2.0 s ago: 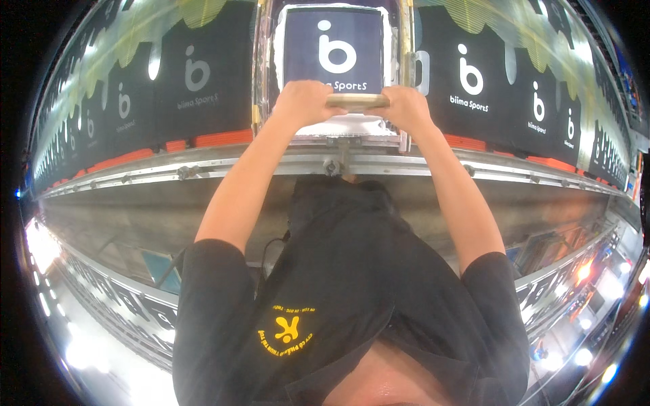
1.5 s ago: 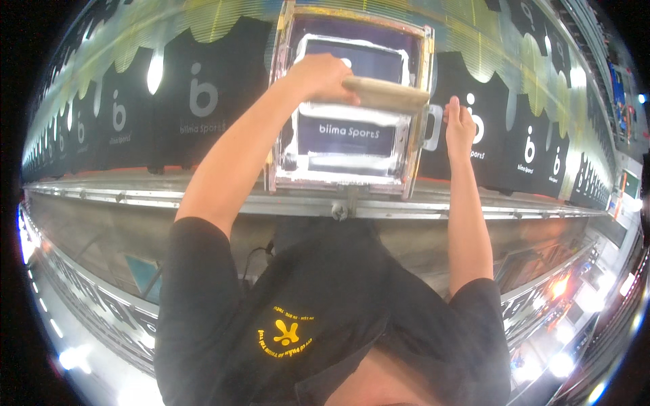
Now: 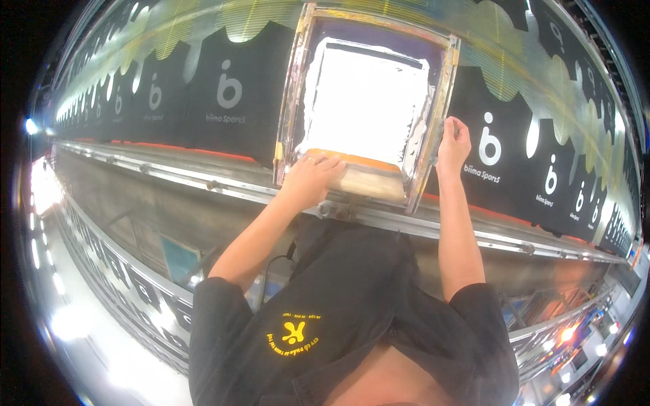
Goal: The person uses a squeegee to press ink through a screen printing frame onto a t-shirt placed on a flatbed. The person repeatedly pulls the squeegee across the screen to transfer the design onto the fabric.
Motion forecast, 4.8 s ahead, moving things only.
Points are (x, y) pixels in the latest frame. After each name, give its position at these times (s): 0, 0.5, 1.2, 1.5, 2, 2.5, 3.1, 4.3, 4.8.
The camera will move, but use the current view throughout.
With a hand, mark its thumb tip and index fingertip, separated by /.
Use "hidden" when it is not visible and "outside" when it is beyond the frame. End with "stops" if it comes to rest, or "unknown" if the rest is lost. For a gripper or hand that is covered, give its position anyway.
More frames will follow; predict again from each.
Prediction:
wooden squeegee with orange blade: (355, 179) (380, 57) (364, 117) (354, 164) (380, 57) (358, 149) (363, 146) (347, 145) (372, 80)
left hand: (323, 182)/(341, 163) (356, 59)/(361, 49) (344, 120)/(335, 109) (329, 164)/(326, 152) (361, 62)/(343, 53) (330, 154)/(323, 147) (342, 150)/(331, 139) (336, 158)/(316, 142) (363, 90)/(342, 70)
right hand: (448, 121)/(447, 120) (440, 119)/(442, 122) (387, 128)/(396, 123) (378, 179)/(381, 165) (399, 67)/(411, 62) (383, 161)/(390, 156) (397, 166)/(397, 151) (355, 161)/(380, 153) (464, 108)/(458, 121)

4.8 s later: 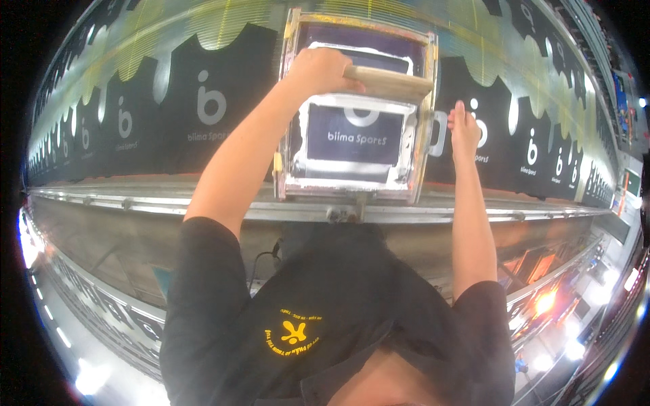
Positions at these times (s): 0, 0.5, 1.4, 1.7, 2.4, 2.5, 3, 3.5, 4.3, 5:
wooden squeegee with orange blade: (372, 82) (371, 65) (232, 170) (212, 161) (222, 51) (225, 52) (214, 160) (224, 49) (219, 171) (226, 53)
screen printing frame: (357, 108) (360, 106) (228, 106) (207, 105) stops
left hand: (365, 93)/(338, 72) (341, 73)/(354, 59) (212, 180)/(220, 159) (188, 169)/(198, 152) (211, 61)/(201, 60) (212, 62)/(203, 60) (196, 166)/(198, 152) (211, 62)/(202, 60) (198, 180)/(199, 162) (209, 65)/(202, 62)
right hand: (457, 102)/(449, 114) (447, 104)/(443, 107) (326, 87)/(329, 88) (301, 86)/(307, 88) (227, 54)/(249, 40) (231, 61)/(251, 50) (236, 170)/(233, 159) (236, 55)/(250, 48) (241, 186)/(236, 170) (237, 59)/(251, 49)

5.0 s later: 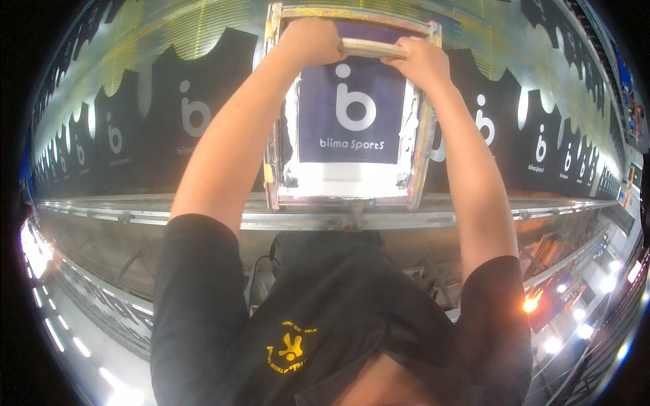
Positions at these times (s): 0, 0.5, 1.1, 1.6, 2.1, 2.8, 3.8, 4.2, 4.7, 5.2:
wooden squeegee with orange blade: (366, 49) (355, 173) (366, 155) (368, 44) (360, 153) (217, 164) (148, 126) (160, 97) (206, 64) (197, 52)
screen printing frame: (351, 108) (351, 108) (351, 108) (352, 103) (356, 110) (216, 112) (203, 116) (210, 112) (213, 111) (196, 120)
left hand: (342, 58)/(325, 50) (336, 181)/(325, 167) (357, 174)/(335, 150) (349, 55)/(340, 41) (329, 161)/(346, 144) (205, 186)/(206, 174) (151, 135)/(148, 139) (166, 109)/(159, 113) (185, 75)/(186, 67) (187, 66)/(177, 61)
right hand: (383, 60)/(398, 54) (377, 178)/(385, 174) (377, 163)/(396, 150) (444, 107)/(442, 112) (452, 95)/(449, 98) (325, 85)/(329, 85) (277, 89)/(292, 88) (274, 91)/(294, 91) (275, 94)/(294, 92) (206, 57)/(225, 38)

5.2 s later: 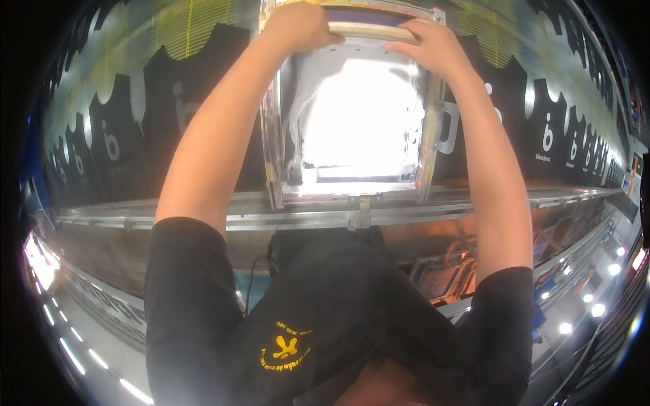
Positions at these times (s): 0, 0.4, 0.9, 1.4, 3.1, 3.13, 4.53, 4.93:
wooden squeegee with orange blade: (361, 30) (357, 111) (354, 196) (369, 40) (358, 168) (361, 164) (360, 151) (361, 171)
screen printing frame: (352, 105) (352, 105) (352, 105) (352, 105) (352, 105) (352, 105) (358, 93) (362, 82)
left hand: (338, 41)/(313, 31) (340, 124)/(323, 110) (325, 207)/(322, 188) (350, 52)/(326, 43) (338, 183)/(322, 170) (343, 179)/(325, 166) (343, 156)/(348, 149) (340, 179)/(347, 173)
right hand: (388, 42)/(401, 28) (380, 121)/(387, 107) (388, 206)/(383, 194) (395, 54)/(407, 48) (377, 177)/(392, 164) (375, 175)/(392, 162) (450, 96)/(449, 97) (462, 92)/(458, 86)

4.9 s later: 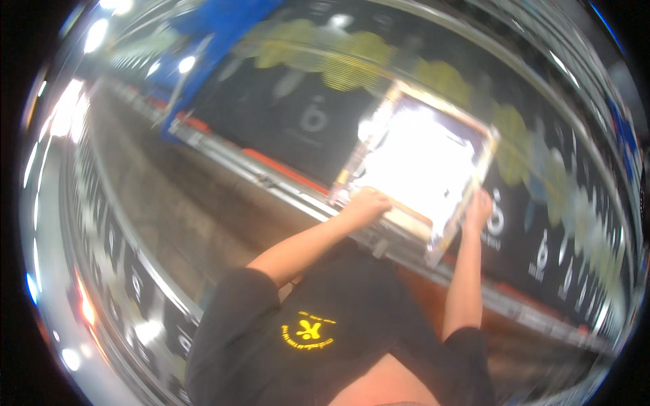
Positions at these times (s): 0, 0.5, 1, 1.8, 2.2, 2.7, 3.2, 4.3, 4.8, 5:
wooden squeegee with orange blade: (396, 213) (412, 204) (411, 205) (409, 206) (398, 193) (405, 200) (408, 193) (407, 187) (402, 184) (399, 182)
screen printing frame: (418, 167) (423, 167) (423, 167) (423, 167) (423, 167) (418, 167) (417, 152) (411, 146) (406, 149) (403, 151)
blue rail-mounted dryer unit: (193, 46) (193, 46) (186, 68) (205, 58) (190, 72) stops
left hand: (380, 213)/(387, 209) (399, 204)/(401, 197) (185, 140)/(188, 141) (179, 127)/(178, 134) (365, 181)/(371, 155) (385, 196)/(384, 197) (389, 195)/(392, 192) (395, 181)/(396, 181) (390, 173)/(391, 172) (388, 177)/(389, 174)
right hand: (477, 192)/(477, 191) (423, 221)/(433, 209) (445, 222)/(453, 214) (433, 226)/(438, 215) (428, 216)/(433, 206) (474, 178)/(470, 182) (482, 163)/(483, 164) (453, 164)/(457, 164) (447, 159)/(452, 158) (450, 163)/(455, 162)

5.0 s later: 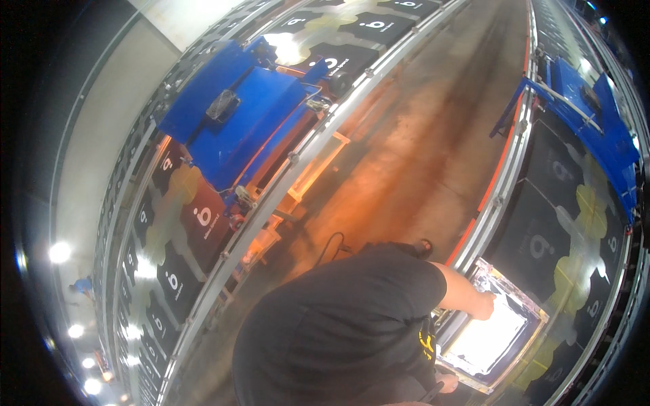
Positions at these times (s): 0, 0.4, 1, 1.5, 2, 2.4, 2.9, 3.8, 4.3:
wooden squeegee with orange blade: (463, 323) (456, 339) (446, 329) (482, 337) (498, 351) (492, 340) (458, 322) (455, 320) (451, 327)
left hand: (470, 313)/(473, 313) (463, 327)/(466, 326) (452, 311)/(456, 314) (491, 318)/(494, 326) (507, 334)/(514, 329) (496, 328)/(505, 322) (467, 305)/(472, 304) (468, 301)/(472, 305) (460, 308)/(467, 307)
right hand: (466, 368)/(466, 370) (463, 372)/(461, 375) (459, 377)/(459, 383) (447, 370)/(447, 376) (469, 376)/(465, 387) (478, 349)/(476, 357) (444, 337)/(446, 343) (439, 336)/(444, 341) (432, 344)/(438, 348)

